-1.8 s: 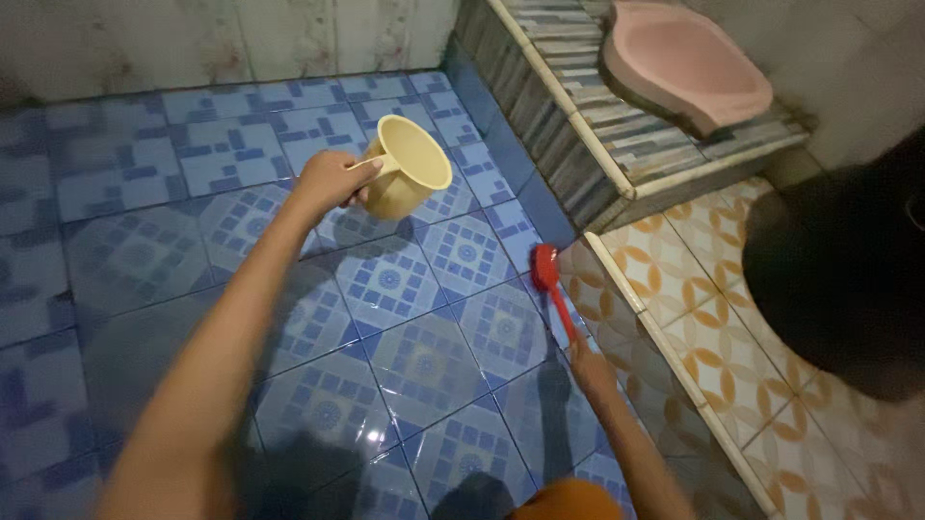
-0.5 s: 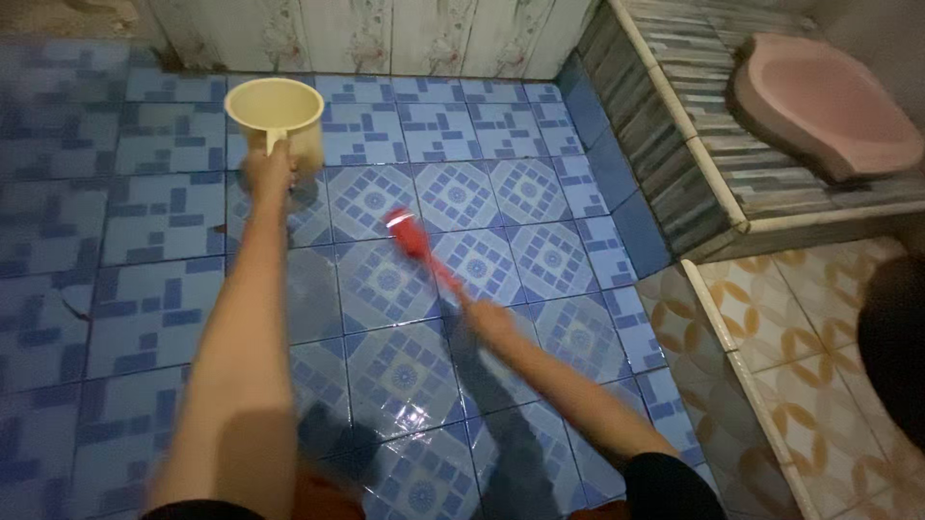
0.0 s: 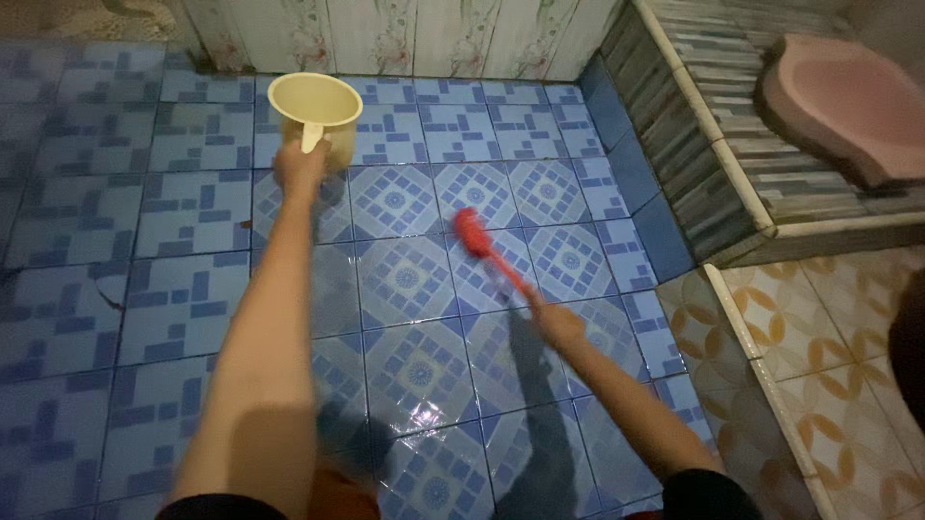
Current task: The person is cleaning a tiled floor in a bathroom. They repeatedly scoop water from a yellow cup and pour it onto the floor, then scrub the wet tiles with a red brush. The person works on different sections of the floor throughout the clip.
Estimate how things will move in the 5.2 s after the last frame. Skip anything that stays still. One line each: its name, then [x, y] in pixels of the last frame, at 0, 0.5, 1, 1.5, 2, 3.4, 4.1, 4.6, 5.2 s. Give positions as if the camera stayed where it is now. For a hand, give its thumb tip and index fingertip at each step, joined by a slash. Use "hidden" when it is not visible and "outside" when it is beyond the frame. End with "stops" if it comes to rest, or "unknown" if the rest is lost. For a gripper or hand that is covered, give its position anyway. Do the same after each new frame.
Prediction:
yellow plastic cup with handle: [317, 117] [343, 122] [373, 132] [374, 133] [350, 140] [402, 132] [382, 135] [375, 136] [392, 146]
red long-handled scrub brush: [493, 257] [359, 329] [556, 231] [404, 231] [589, 202] [513, 297] [513, 341] [554, 305] [630, 265]
left hand: [328, 140]/[316, 156] [354, 143]/[345, 152] [379, 152]/[364, 160] [379, 155]/[368, 169] [356, 161]/[348, 172] [400, 147]/[391, 161] [384, 147]/[377, 162] [377, 149]/[370, 166] [394, 155]/[382, 173]
right hand: [527, 315]/[525, 286] [429, 344]/[408, 324] [558, 266]/[565, 262] [449, 274]/[442, 248] [567, 246]/[585, 232] [569, 362]/[565, 326] [584, 385]/[578, 358] [584, 371]/[590, 356] [621, 300]/[626, 292]

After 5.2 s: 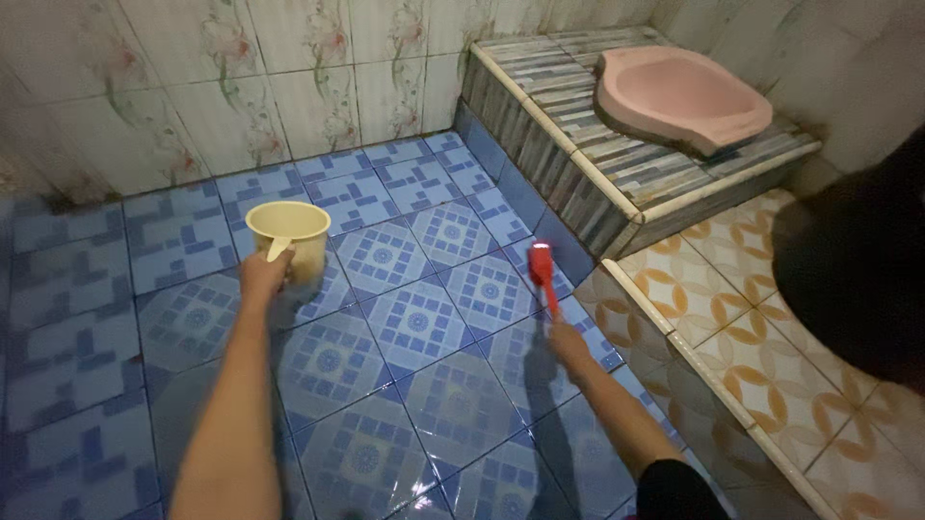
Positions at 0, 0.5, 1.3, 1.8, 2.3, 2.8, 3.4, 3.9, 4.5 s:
yellow plastic cup with handle: [289, 238] [286, 214] [254, 166] [251, 161] [273, 183] [264, 221] [232, 222] [184, 225] [177, 222]
red long-handled scrub brush: [548, 287] [387, 299] [317, 260] [439, 227] [464, 288] [433, 335] [296, 485] [325, 369] [301, 334]
left hand: [293, 247]/[286, 266] [290, 241]/[285, 259] [265, 202]/[267, 215] [264, 196]/[266, 206] [278, 208]/[274, 226] [270, 233]/[257, 242] [239, 236]/[237, 256] [191, 242]/[193, 261] [185, 242]/[189, 260]
right hand: [549, 323]/[553, 313] [444, 328]/[432, 309] [342, 293]/[341, 282] [448, 260]/[452, 252] [489, 338]/[482, 306] [482, 381]/[493, 368] [388, 479]/[366, 448] [377, 412]/[375, 389] [331, 390]/[334, 368]

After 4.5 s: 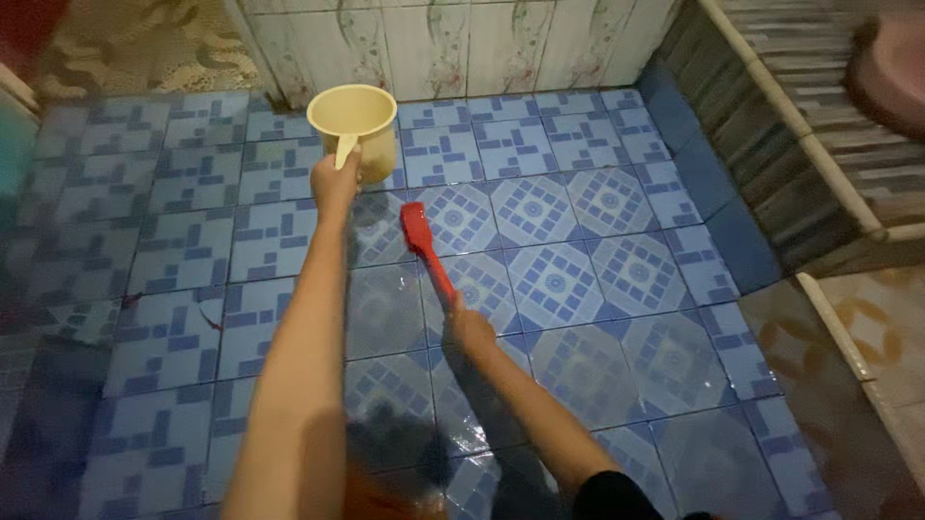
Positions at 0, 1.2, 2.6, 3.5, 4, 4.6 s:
yellow plastic cup with handle: [354, 129] [357, 118] [418, 126] [444, 136] [464, 140] [464, 140]
red long-handled scrub brush: [431, 259] [521, 239] [676, 324] [709, 352] [671, 315] [604, 328]
left hand: [357, 148]/[356, 166] [359, 142]/[359, 162] [418, 147]/[412, 167] [441, 159]/[431, 174] [459, 159]/[448, 179] [461, 159]/[451, 178]
right hand: [446, 317]/[452, 298] [547, 289]/[549, 275] [716, 392]/[724, 387] [708, 417]/[723, 410] [679, 373]/[690, 371] [641, 400]/[649, 390]

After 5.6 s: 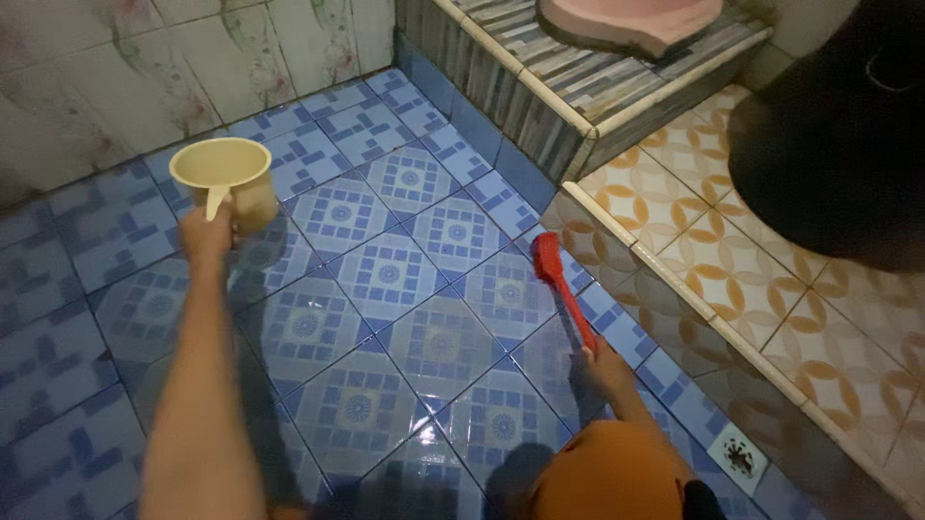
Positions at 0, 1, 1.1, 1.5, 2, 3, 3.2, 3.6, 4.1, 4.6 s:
red long-handled scrub brush: [564, 292] [438, 313] [408, 346] [482, 281] [444, 318] [535, 275] [457, 304] [548, 292] [549, 337] [475, 321]
left hand: [228, 197]/[232, 218] [221, 197]/[224, 218] [223, 198]/[227, 221] [221, 199]/[225, 219] [227, 197]/[229, 220] [227, 191]/[231, 213] [229, 189]/[234, 211] [216, 193]/[221, 211] [230, 197]/[233, 216] [246, 188]/[248, 210]
right hand: [577, 346]/[588, 338] [490, 359]/[487, 336] [476, 377]/[470, 353] [510, 336]/[513, 314] [504, 362]/[500, 339] [551, 319]/[558, 309] [506, 349]/[507, 328] [566, 345]/[573, 333] [584, 396]/[586, 374] [534, 370]/[535, 350]

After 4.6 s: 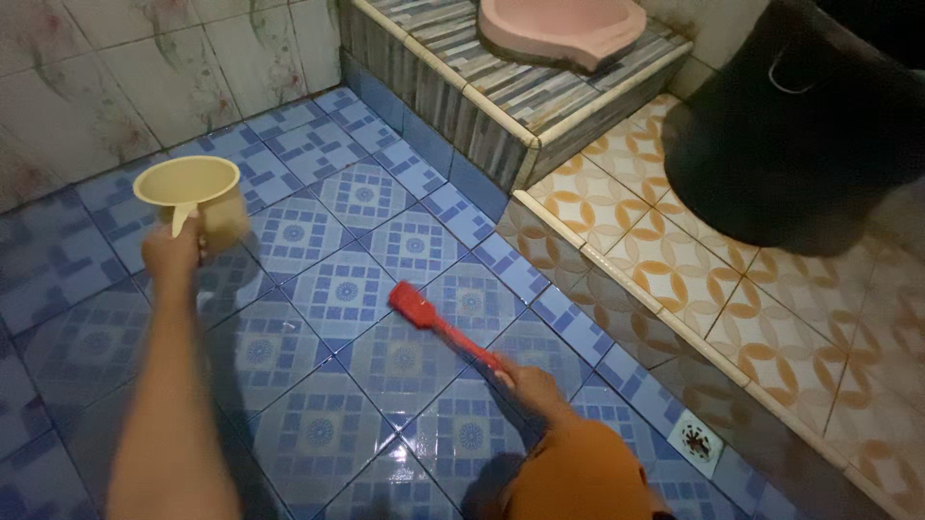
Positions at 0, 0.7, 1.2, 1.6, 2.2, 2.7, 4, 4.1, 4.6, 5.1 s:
yellow plastic cup with handle: [192, 199] [196, 206] [200, 208] [205, 207] [190, 214] [181, 212] [128, 198] [125, 200] [125, 195] [134, 197]
red long-handled scrub brush: [444, 328] [413, 298] [455, 225] [344, 242] [349, 240] [440, 206] [313, 367] [348, 312] [295, 433] [362, 298]
left hand: [197, 213]/[200, 234] [200, 221]/[202, 240] [207, 224]/[205, 243] [209, 227]/[211, 250] [198, 233]/[196, 254] [185, 231]/[190, 253] [136, 221]/[141, 241] [135, 222]/[137, 242] [135, 216]/[140, 237] [143, 217]/[142, 235]
right hand: [505, 371]/[505, 352] [470, 333]/[455, 311] [475, 248]/[475, 242] [395, 261]/[381, 251] [395, 268]/[392, 258] [444, 235]/[449, 233] [412, 352]/[386, 343] [425, 328]/[409, 312] [403, 399]/[368, 395] [424, 334]/[410, 313]

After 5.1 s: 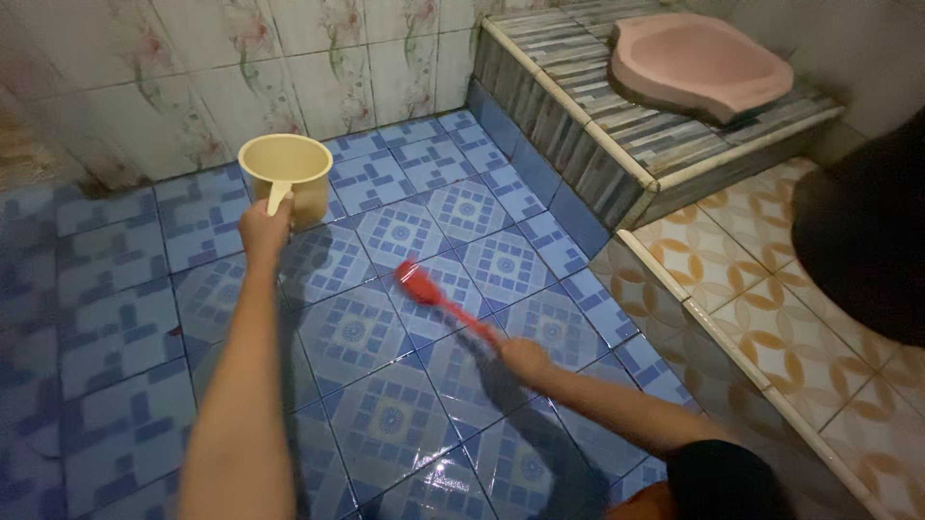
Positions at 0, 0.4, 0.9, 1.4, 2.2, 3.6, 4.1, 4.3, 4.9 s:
yellow plastic cup with handle: [286, 176] [281, 179] [271, 183] [282, 176] [253, 195] [268, 184] [260, 174] [277, 172] [296, 176]
red long-handled scrub brush: [447, 305] [398, 362] [429, 329] [383, 291] [355, 264] [361, 353] [440, 318] [425, 373] [498, 342]
left hand: [290, 194]/[283, 210] [282, 197]/[280, 217] [276, 197]/[271, 216] [285, 195]/[284, 218] [255, 213]/[256, 233] [270, 203]/[269, 225] [264, 196]/[264, 216] [278, 191]/[278, 213] [298, 193]/[293, 216]
right hand: [499, 353]/[489, 329] [486, 375]/[459, 357] [497, 371]/[475, 344] [433, 329]/[420, 309] [388, 305]/[386, 287] [444, 372]/[426, 351] [502, 365]/[494, 338] [511, 392]/[497, 368] [570, 374]/[570, 359]

